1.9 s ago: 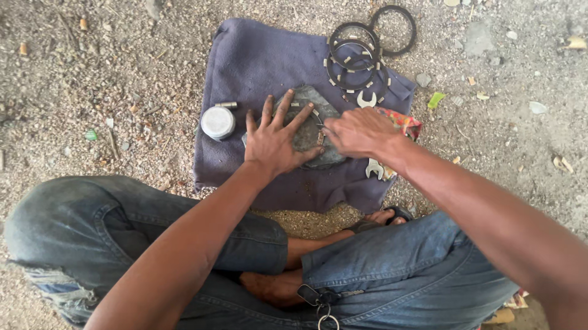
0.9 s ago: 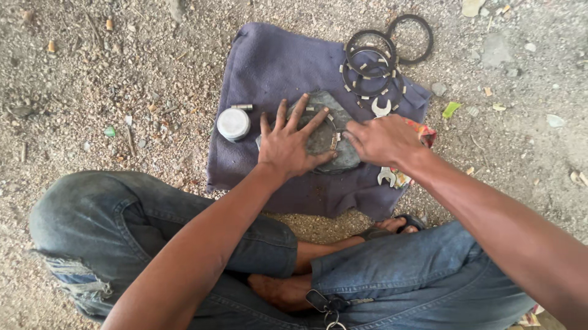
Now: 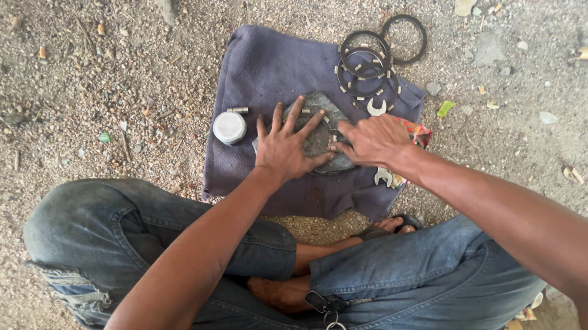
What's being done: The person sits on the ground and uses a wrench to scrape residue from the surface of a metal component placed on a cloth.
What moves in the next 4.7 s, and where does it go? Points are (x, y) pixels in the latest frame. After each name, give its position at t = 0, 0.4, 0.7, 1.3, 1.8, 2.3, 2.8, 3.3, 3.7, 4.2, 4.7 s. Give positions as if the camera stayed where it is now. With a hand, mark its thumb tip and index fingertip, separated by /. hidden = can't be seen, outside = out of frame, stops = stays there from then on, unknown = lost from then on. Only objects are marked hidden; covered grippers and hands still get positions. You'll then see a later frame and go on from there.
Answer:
flat gray metal blade: (341, 136) (341, 137) (341, 137) (344, 141) (351, 142) (351, 148) (352, 144) (351, 145) stops
right hand: (331, 148)/(351, 134) (334, 148)/(351, 136) (333, 148)/(348, 137) (334, 149)/(351, 134) (345, 136)/(355, 125) (343, 150)/(343, 141) (342, 147)/(340, 135) (340, 145)/(337, 136) (341, 145)/(336, 135) (340, 149)/(334, 140) (341, 150)/(338, 139)

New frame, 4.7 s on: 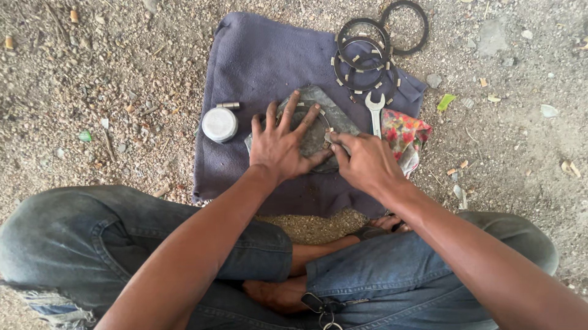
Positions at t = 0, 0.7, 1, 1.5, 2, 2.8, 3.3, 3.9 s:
flat gray metal blade: (343, 145) (335, 138) (332, 138) (359, 125) (350, 147) (336, 128) (336, 127) (335, 122)
right hand: (337, 149)/(333, 137) (336, 144)/(330, 129) (331, 144)/(328, 130) (345, 122)/(345, 108) (339, 152)/(332, 138) (335, 130)/(346, 125) (335, 130)/(342, 127) (335, 127)/(340, 122)

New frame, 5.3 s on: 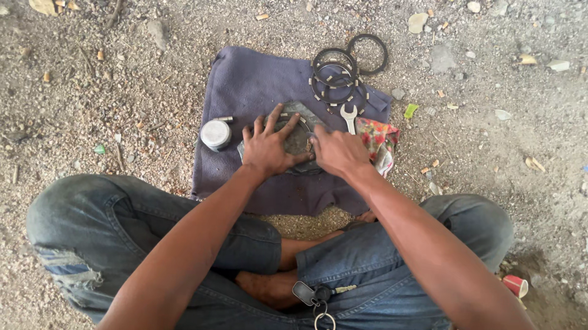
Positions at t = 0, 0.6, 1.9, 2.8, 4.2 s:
right hand: (314, 140)/(320, 134) (314, 140)/(318, 138) (319, 149)/(318, 147) (316, 140)/(318, 136) (323, 142)/(319, 135)

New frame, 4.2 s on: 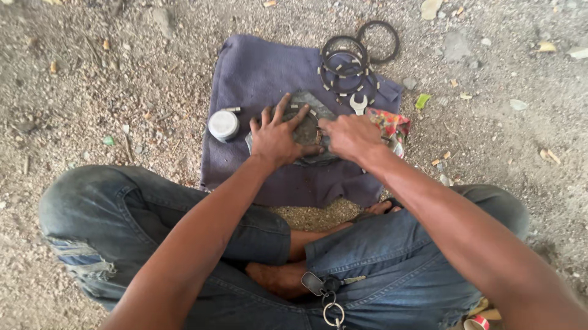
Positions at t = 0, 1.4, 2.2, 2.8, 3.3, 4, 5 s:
silver open-ended wrench: (363, 134) (363, 134) (363, 134) (363, 134) (373, 135) (386, 116) (351, 153)
flat gray metal blade: hidden hidden hidden (362, 125) (366, 171) stops
left hand: (321, 155)/(308, 107) (321, 155)/(307, 107) (323, 156)/(310, 107) (322, 155)/(308, 106) (311, 156)/(307, 107) (310, 152)/(286, 96) (286, 104)/(289, 107)
right hand: (333, 137)/(328, 130) (338, 140)/(330, 129) (338, 139)/(334, 127) (357, 128)/(362, 122) (365, 138)/(377, 127) (374, 109)/(375, 104) (345, 151)/(347, 147)

